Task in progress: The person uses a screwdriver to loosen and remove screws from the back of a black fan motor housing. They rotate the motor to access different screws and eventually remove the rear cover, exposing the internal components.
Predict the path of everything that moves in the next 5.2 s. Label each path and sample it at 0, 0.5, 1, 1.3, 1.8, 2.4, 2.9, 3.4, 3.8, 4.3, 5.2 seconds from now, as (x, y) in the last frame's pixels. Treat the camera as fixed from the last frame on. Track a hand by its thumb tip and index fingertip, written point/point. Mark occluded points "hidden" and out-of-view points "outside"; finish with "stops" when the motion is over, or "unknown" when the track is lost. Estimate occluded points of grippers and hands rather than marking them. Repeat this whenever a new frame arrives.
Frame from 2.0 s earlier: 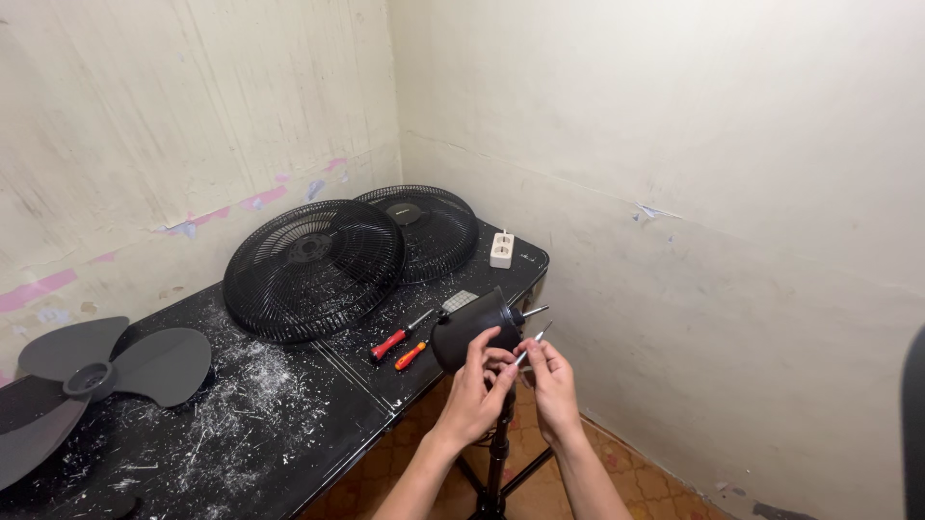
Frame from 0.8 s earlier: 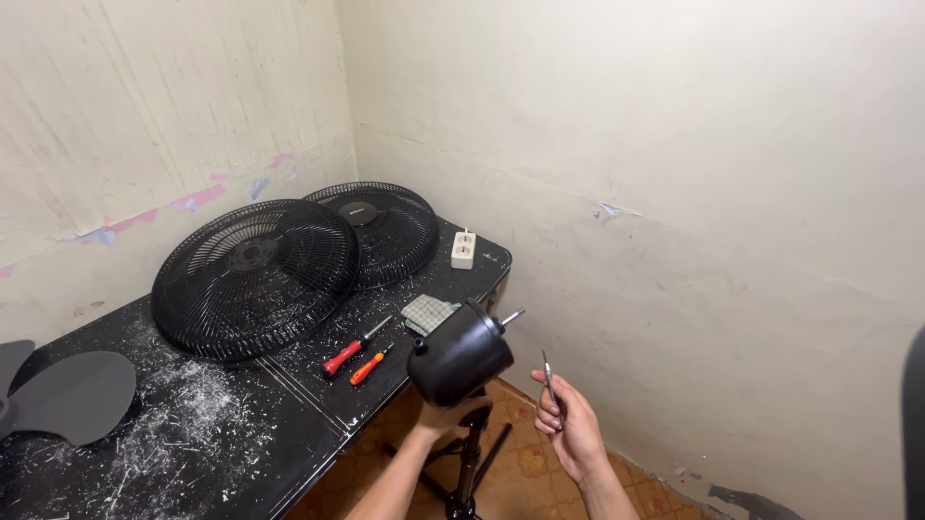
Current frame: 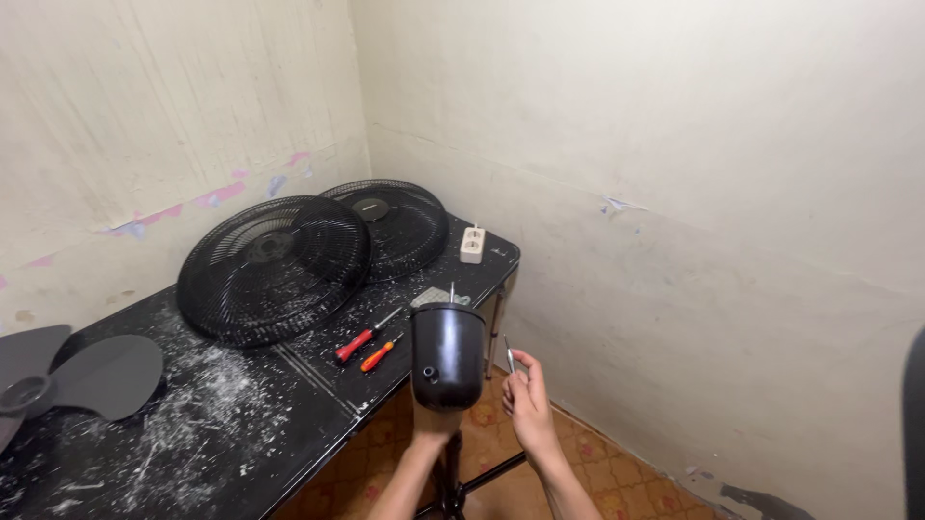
thin silver metal pry tool: (510, 360) (484, 352) (481, 349) (482, 349) (521, 342) (536, 348) (549, 356) (492, 348) (478, 342) (466, 334) (452, 328)
black fan motor on pedestal stand: (448, 358) (441, 369) (445, 369) (445, 372) (440, 370) (441, 362) (451, 350) (409, 344) (415, 346) (410, 343) (405, 342)
left hand: (463, 386)/(453, 367) (453, 347)/(394, 302) (472, 337)/(404, 286) (470, 339)/(400, 292) (417, 399)/(396, 371) (453, 388)/(442, 373) (467, 404)/(468, 379) (430, 397)/(420, 376) (409, 366)/(401, 335) (430, 352)/(448, 292) (427, 349)/(432, 284)
right hand: (512, 375)/(509, 356) (486, 366)/(489, 348) (482, 360)/(485, 342) (483, 358)/(483, 340) (522, 352)/(517, 339) (538, 356)/(536, 343) (549, 365)/(548, 347) (492, 352)/(483, 339) (481, 344)/(469, 333) (468, 336)/(458, 329) (450, 330)/(446, 322)

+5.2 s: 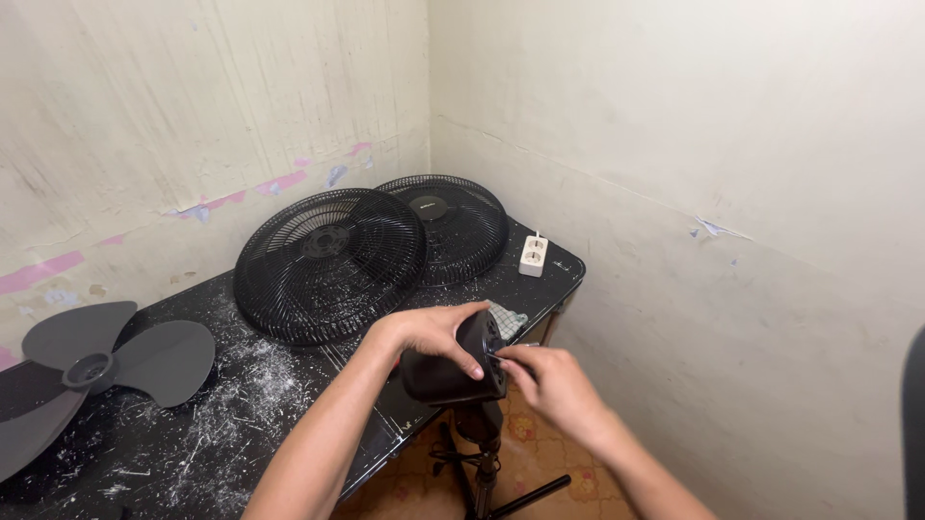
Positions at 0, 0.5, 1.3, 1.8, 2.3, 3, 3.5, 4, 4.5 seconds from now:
thin silver metal pry tool: (504, 361) (501, 370) (491, 370) (504, 370) (502, 372) (495, 371) (509, 373) (522, 375) (528, 379)
left hand: (474, 380)/(483, 303) (472, 376)/(487, 302) (471, 380)/(479, 305) (470, 387)/(490, 315) (468, 384)/(488, 312) (466, 387)/(485, 306) (492, 377)/(479, 308) stops
right hand: (502, 363)/(498, 352) (500, 373)/(495, 362) (491, 376)/(490, 364) (511, 374)/(494, 359) (508, 371)/(493, 370) (496, 374)/(492, 376) (511, 397)/(515, 362) (526, 375)/(516, 363) (499, 393)/(518, 373)

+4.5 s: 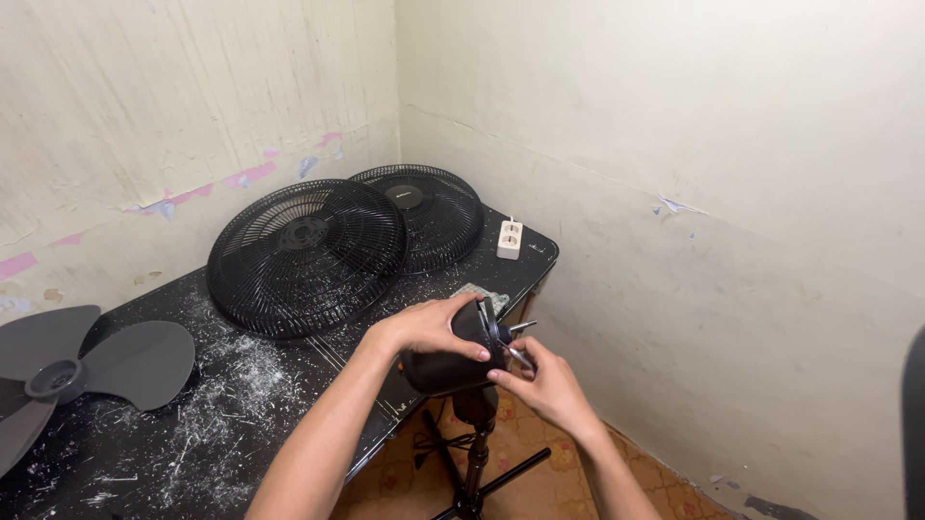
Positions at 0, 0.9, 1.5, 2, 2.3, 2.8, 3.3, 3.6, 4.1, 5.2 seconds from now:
thin silver metal pry tool: (517, 357) (519, 370) (533, 399) (527, 405) (525, 396) (498, 381) (502, 368) (514, 363) (495, 363) (494, 356)
black fan motor on pedestal stand: (449, 360) (455, 347) (436, 344) (456, 334) (460, 344) (443, 354) (462, 367) (459, 362) stops
left hand: (482, 362)/(481, 296) (462, 364)/(441, 307) (472, 407)/(456, 382) (494, 388)/(478, 370) (494, 377)/(476, 362) (397, 383)/(406, 360) (509, 360)/(461, 264) (498, 366)/(463, 273) (497, 355)/(464, 281) (487, 352)/(459, 271)
right hand: (491, 372)/(507, 352) (525, 376)/(517, 370) (541, 405)/(527, 402) (535, 414)/(521, 411) (530, 405)/(519, 395) (498, 390)/(494, 374) (503, 377)/(501, 366) (520, 369)/(511, 362) (493, 369)/(504, 348) (491, 357)/(499, 335)

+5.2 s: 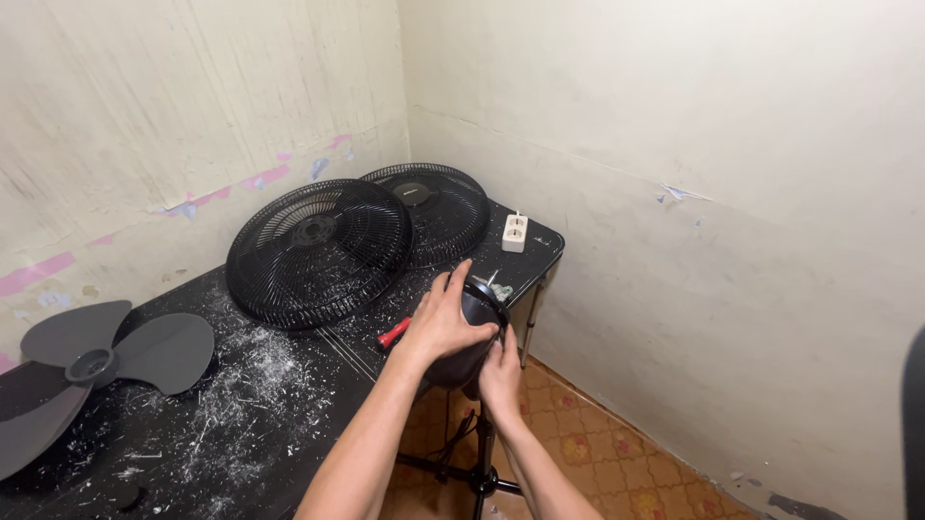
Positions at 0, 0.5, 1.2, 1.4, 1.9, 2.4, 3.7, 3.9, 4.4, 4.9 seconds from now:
thin silver metal pry tool: (502, 341) (515, 346) (507, 342) (509, 340) (516, 328) (531, 347) (529, 399) (504, 404) (384, 407) (413, 375)
black fan motor on pedestal stand: (461, 344) (462, 345) (469, 345) (474, 341) (469, 340) (465, 344) (463, 344) (463, 344) (470, 341) (494, 352)
left hand: (492, 333)/(463, 256) (496, 339)/(453, 260) (498, 343)/(456, 260) (502, 339)/(456, 261) (496, 345)/(463, 262) (495, 347)/(465, 269) (519, 417)/(511, 401) (483, 424)/(480, 412) (371, 423)/(370, 413) (405, 387)/(401, 384)
right hand: (498, 341)/(506, 320) (514, 350)/(514, 333) (508, 340)/(505, 344) (507, 341)/(511, 336) (515, 330)/(524, 330) (523, 350)/(526, 347) (549, 375)/(541, 370) (554, 381)/(534, 372) (484, 392)/(485, 350) (500, 396)/(491, 371)

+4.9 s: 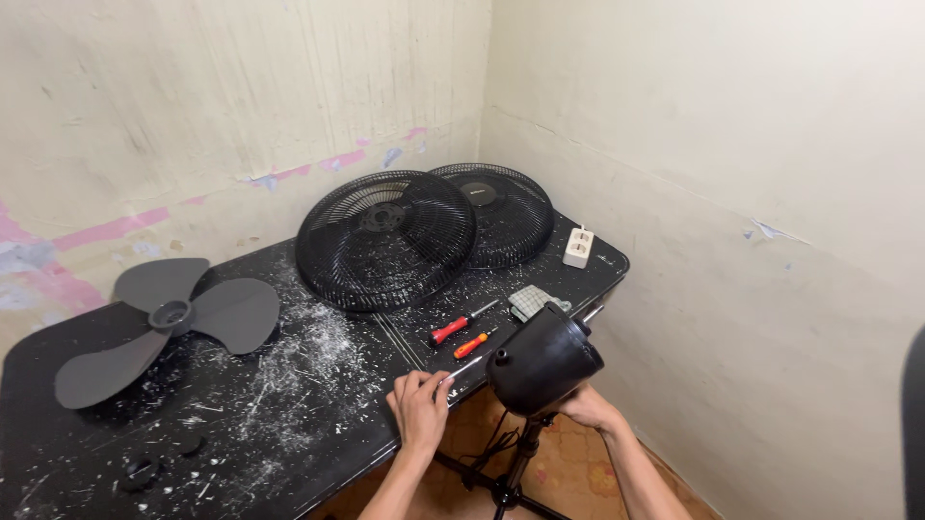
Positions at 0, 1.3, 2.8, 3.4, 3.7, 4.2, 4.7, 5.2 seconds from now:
thin silver metal pry tool: (461, 370) (485, 350) stops
black fan motor on pedestal stand: (543, 361) (621, 347) (608, 351) (578, 341) (561, 333) stops
left hand: (450, 381)/(447, 376) (473, 362)/(467, 355) (607, 438)/(563, 375) (574, 418)/(561, 363) (567, 403)/(552, 363) (567, 408)/(545, 363) (527, 394)/(524, 378) (546, 404)/(548, 375)
right hand: (541, 407)/(535, 380) (597, 385)/(610, 374) (608, 426)/(608, 389) (712, 515)/(695, 466) (659, 411)/(658, 381) (615, 344)/(604, 319) (607, 351)/(598, 325) (595, 356)/(603, 333)

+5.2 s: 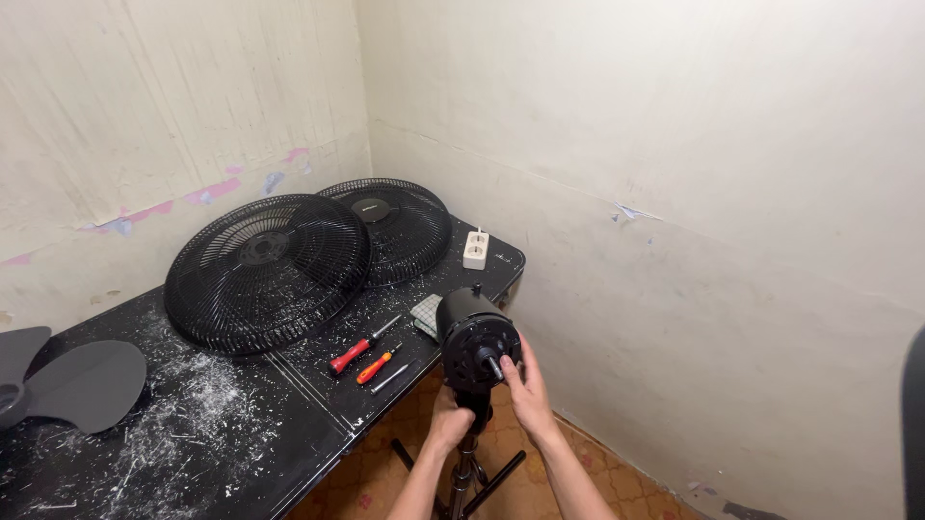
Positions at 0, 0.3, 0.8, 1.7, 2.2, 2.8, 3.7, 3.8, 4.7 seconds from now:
round black vented motor cover: (484, 354) (481, 370) (486, 434) hidden (570, 348) (507, 372) hidden hidden hidden
left hand: (471, 412)/(470, 381) (448, 406)/(430, 342) (444, 359)/(439, 324) (442, 385)/(460, 348) (438, 365)/(456, 323) (434, 384)/(444, 338) (430, 372)/(443, 362) (430, 374)/(443, 365) (435, 394)/(448, 378)
right hand: (505, 357)/(512, 332) (516, 354)/(519, 339) (526, 355)/(523, 339) (547, 395)/(538, 363) (549, 372)/(528, 336) (549, 380)/(518, 351) (541, 384)/(527, 364) (543, 384)/(529, 366) (443, 467)/(445, 436)

